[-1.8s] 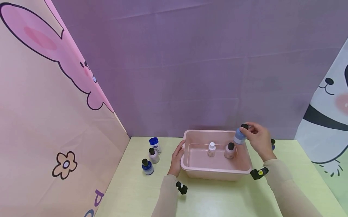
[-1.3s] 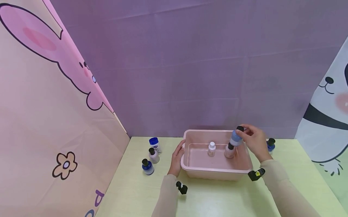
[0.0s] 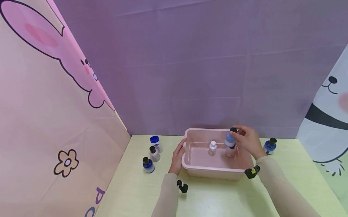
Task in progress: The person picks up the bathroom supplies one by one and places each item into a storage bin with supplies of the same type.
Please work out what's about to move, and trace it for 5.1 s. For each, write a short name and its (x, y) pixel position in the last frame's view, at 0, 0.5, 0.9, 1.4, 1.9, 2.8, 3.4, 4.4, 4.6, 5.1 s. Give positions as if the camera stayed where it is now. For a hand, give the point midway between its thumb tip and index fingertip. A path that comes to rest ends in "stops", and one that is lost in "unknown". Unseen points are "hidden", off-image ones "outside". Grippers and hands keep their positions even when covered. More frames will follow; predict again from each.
light blue bottle with black cap: (231, 138) (228, 138) (226, 139) (225, 140) (225, 141) (223, 143) (222, 144) (221, 147) stops
right hand: (225, 130) (223, 130) (221, 132) (220, 133) (220, 134) (217, 135) (215, 138) (215, 140) stops

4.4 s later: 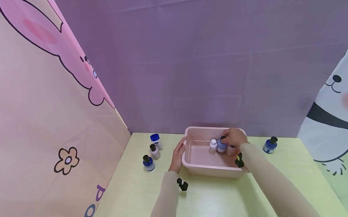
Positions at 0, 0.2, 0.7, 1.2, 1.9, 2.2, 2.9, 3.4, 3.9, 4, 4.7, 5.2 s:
right hand: (216, 139) (216, 139) (215, 141) (216, 141) (228, 137) (238, 139) (261, 138) (268, 138) (267, 138) stops

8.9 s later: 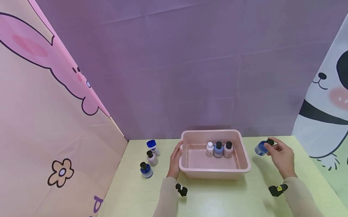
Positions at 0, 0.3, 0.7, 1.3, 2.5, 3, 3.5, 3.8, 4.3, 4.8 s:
dark blue bottle with black cap: (263, 148) (264, 147) (263, 146) (261, 144) (254, 140) (249, 139) (245, 139) (243, 139) (240, 140) (239, 141)
right hand: (260, 139) (261, 139) (260, 138) (256, 135) (250, 132) (245, 131) (241, 131) (238, 131) (235, 131) (234, 132)

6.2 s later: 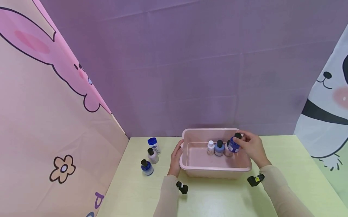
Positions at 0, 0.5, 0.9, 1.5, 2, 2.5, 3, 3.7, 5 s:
dark blue bottle with black cap: (234, 143) (233, 146) (232, 147) (231, 150) (231, 150) (231, 151) (231, 152) (231, 155) (231, 157)
right hand: (228, 135) (226, 137) (225, 139) (224, 142) (224, 143) (224, 144) (225, 145) (224, 148) (225, 151)

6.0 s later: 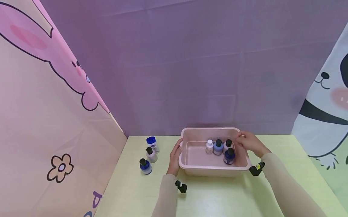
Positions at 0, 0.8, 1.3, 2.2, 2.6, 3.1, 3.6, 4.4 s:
left hand: (177, 141) (177, 141) (177, 141) (177, 142) (177, 141) (173, 143) (163, 153) (142, 160)

